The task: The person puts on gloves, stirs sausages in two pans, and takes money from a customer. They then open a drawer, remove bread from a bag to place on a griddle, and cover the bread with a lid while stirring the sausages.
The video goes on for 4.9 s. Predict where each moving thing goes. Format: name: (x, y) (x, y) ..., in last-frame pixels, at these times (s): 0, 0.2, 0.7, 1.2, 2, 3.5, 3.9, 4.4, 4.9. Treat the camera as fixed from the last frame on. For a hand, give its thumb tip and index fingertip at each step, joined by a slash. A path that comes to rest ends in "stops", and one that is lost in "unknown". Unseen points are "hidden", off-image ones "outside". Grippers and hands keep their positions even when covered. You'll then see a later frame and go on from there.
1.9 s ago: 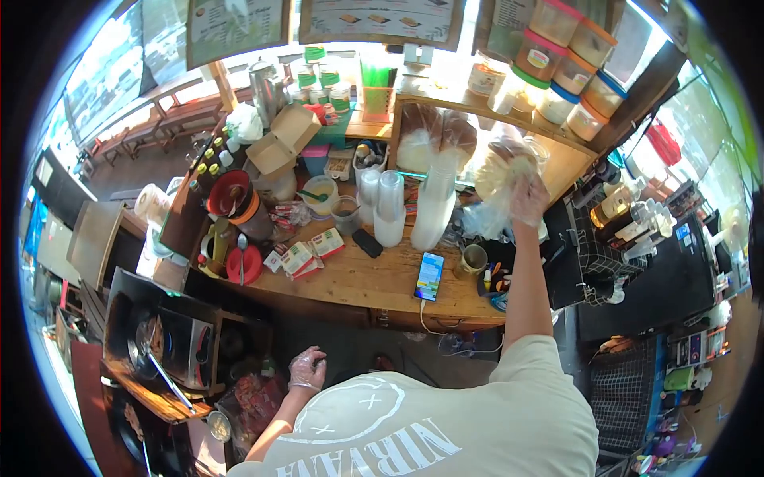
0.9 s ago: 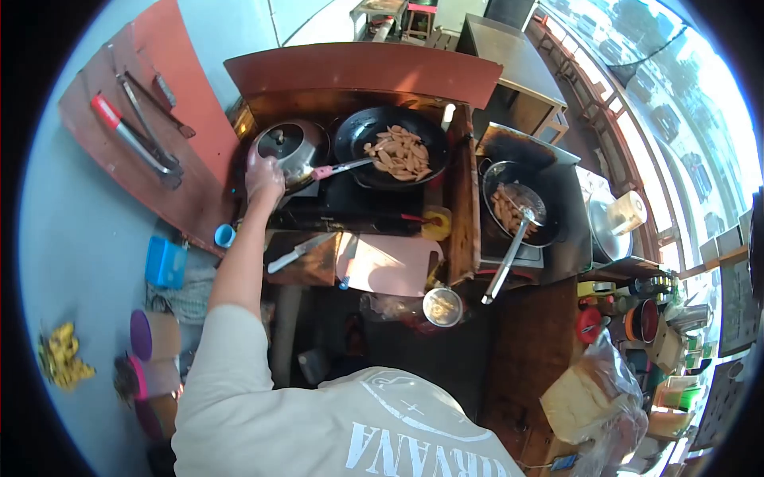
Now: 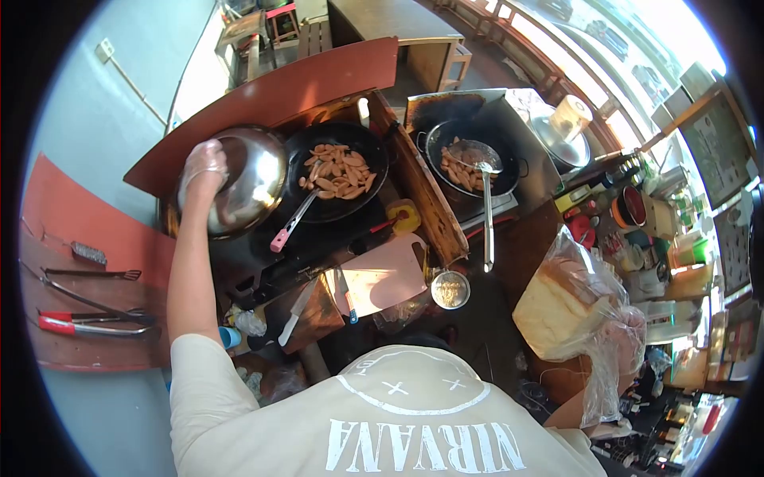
clear plastic bread bag: (575, 312) (566, 320) (552, 319) (589, 313) (601, 356) (612, 345) (645, 339) (413, 367) (403, 341)
domed steel lid: (236, 180) (314, 164) (335, 173) (321, 168) stops
white-handled kitchen knife: (297, 310) (297, 310) (297, 310) (297, 310) (297, 310) (297, 310) (297, 310) (297, 310) (335, 307)
left hand: (220, 153)/(217, 152) (299, 134)/(300, 133) (324, 140)/(322, 140) (521, 264)/(516, 255) (472, 220)/(467, 220) (600, 324)/(603, 308) (635, 352)/(649, 343) (321, 342)/(318, 335) (320, 331)/(317, 316)
right hand: (616, 328)/(619, 318) (606, 335)/(611, 326) (590, 335)/(593, 321) (618, 321)/(618, 316) (602, 369)/(610, 361) (619, 343)/(616, 343) (633, 338)/(627, 329) (443, 352)/(436, 343) (428, 332)/(424, 333)

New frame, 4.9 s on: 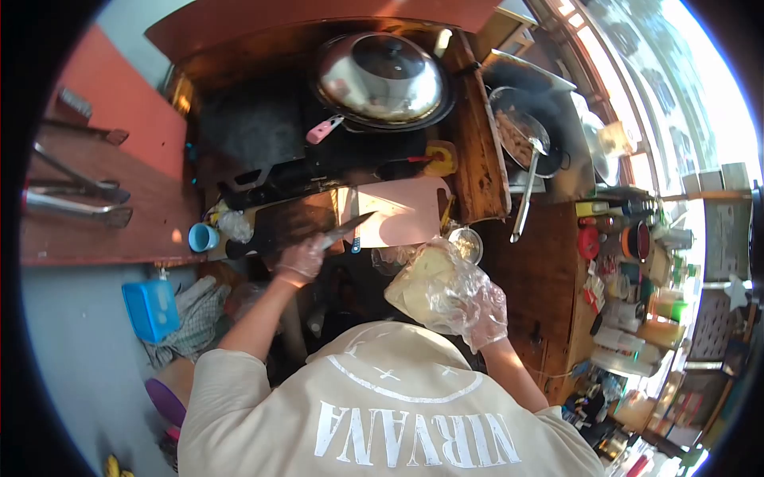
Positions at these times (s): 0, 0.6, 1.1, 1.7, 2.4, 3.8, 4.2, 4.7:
clear plastic bread bag: (434, 287) (464, 274) (453, 288) (595, 339) (522, 284) (364, 177) (359, 203) (357, 216)
left hand: (319, 252)/(320, 234) (457, 282)/(458, 275) (435, 325)/(429, 310) (571, 359)/(562, 283) (530, 299)/(517, 253) (321, 134)/(354, 135) (396, 206)/(399, 150) (379, 198)/(388, 170)
right hand: (468, 284)/(460, 285) (480, 253)/(470, 265) (450, 250)/(445, 239) (601, 387)/(618, 371) (568, 278)/(531, 246) (476, 225)/(448, 191) (460, 237)/(439, 172) (450, 234)/(426, 177)

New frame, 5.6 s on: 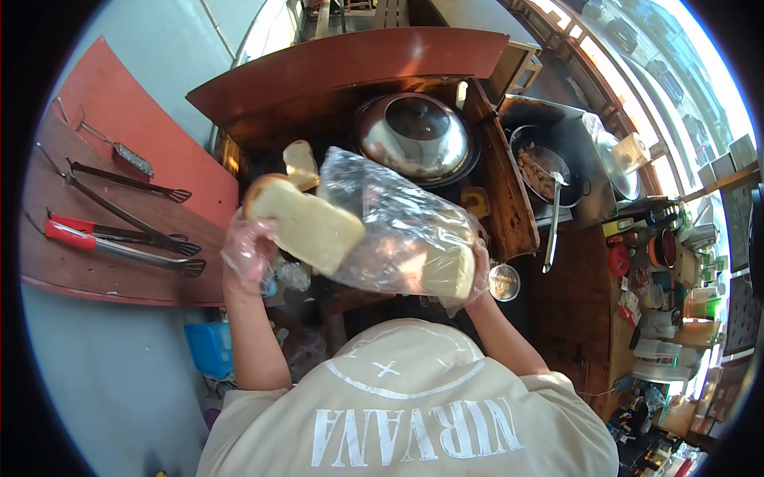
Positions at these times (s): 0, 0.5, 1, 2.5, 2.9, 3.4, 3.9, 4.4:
clear plastic bread bag: (408, 234) (441, 247) (428, 293) (434, 331) (421, 288) (493, 241) (459, 268) (470, 337)
white bread slice: (306, 224) (273, 205) stops
white bread slice: hidden hidden hidden (487, 335) (442, 313) (349, 280) (353, 273) (353, 273)
left hand: (275, 222)/(281, 198) (254, 185)/(243, 181) (453, 279)/(457, 256) (465, 357)/(479, 326) (413, 339)/(412, 297) (331, 278)/(335, 263) (354, 296)/(356, 278) (523, 333)/(526, 293)
right hand: (479, 241)/(450, 228) (511, 274)/(480, 254) (490, 281)/(467, 256) (482, 300)/(462, 300) (488, 266)/(466, 267) (538, 280)/(515, 267) (534, 282)/(512, 272) (531, 305)/(510, 305)

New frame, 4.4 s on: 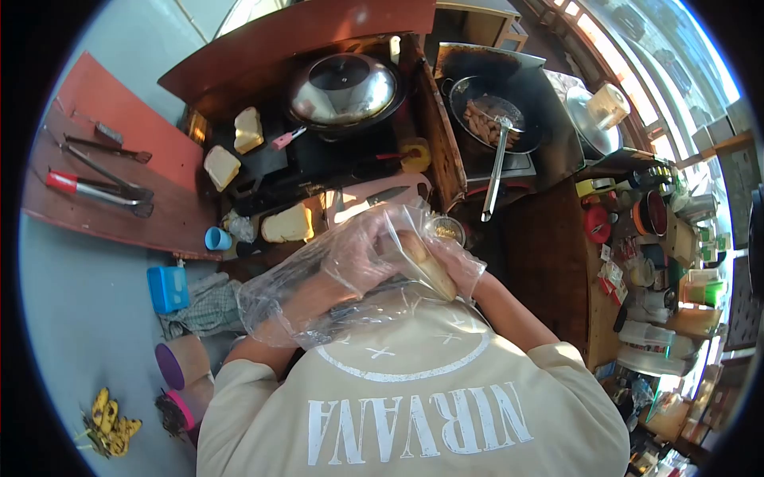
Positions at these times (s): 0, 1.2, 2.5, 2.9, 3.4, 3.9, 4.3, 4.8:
clear plastic bread bag: (356, 272) (389, 273) hidden hidden hidden hidden hidden hidden
long steel skimmer: (500, 155) (500, 155) (500, 155) (500, 155) (500, 155) (500, 155) (500, 155) (542, 150)
bread slice with brown crust: (426, 262) (260, 160) (260, 160) (260, 160) (260, 160) (260, 160) (260, 160) (268, 154)
left hand: (404, 268)/(400, 216) (282, 182)/(270, 160) (428, 264)/(431, 250) (406, 260)/(414, 251) (353, 260)/(360, 252) (325, 79)/(323, 68) (313, 118)/(291, 119) (282, 115)/(262, 109)
right hand: (426, 239)/(414, 245) (405, 311)/(415, 303) (412, 281)/(414, 280) (412, 278)/(412, 284) (482, 243)/(487, 242) (503, 194)/(509, 199) (514, 181)/(494, 191) (552, 164)/(546, 179)

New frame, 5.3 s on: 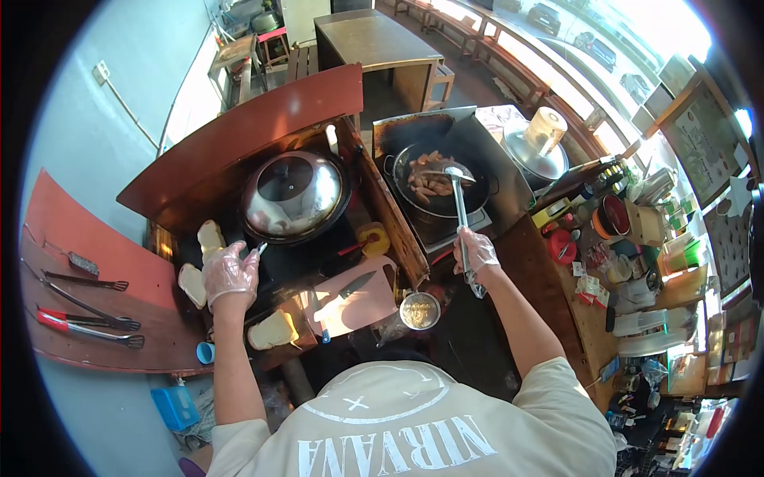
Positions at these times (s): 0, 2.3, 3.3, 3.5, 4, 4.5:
domed steel lid: (294, 194) (294, 194) (266, 184) (271, 183) (329, 171) (192, 234)
long steel skimmer: (460, 209) hidden (480, 216) (489, 207) (506, 204) (492, 205)

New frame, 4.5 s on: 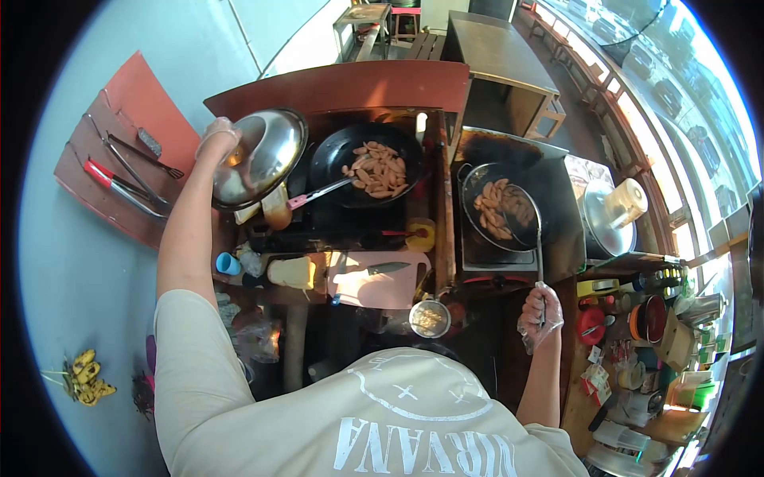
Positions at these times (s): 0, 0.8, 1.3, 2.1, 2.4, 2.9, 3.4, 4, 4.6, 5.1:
domed steel lid: (258, 157) (236, 165) (238, 173) (237, 177) (223, 180) (203, 182) (207, 176) (219, 165) (280, 160) (302, 156)
long steel skimmer: (540, 250) (487, 237) (487, 253) (482, 244) stops
pink-handled metal spatula: (322, 191) (322, 191) (322, 191) (322, 191) (322, 191) (334, 181) (380, 184) (380, 183) (391, 190) (405, 196)
left hand: (241, 130)/(233, 132) (240, 149)/(236, 144) (231, 154)/(228, 148) (224, 159)/(221, 152) (220, 159)/(216, 153) (208, 166)/(205, 160) (220, 158)/(217, 151) (241, 141)/(239, 132) (299, 134)/(297, 125) (328, 137)/(324, 130)
right hand: (542, 286)/(542, 297) (480, 270)/(482, 280) (471, 289)/(473, 294) (525, 315)/(515, 318) (370, 250)/(366, 253) (320, 182)/(319, 190) (400, 229)/(402, 219) (391, 215)/(402, 217) (396, 239)/(406, 237) (416, 233)/(414, 243)

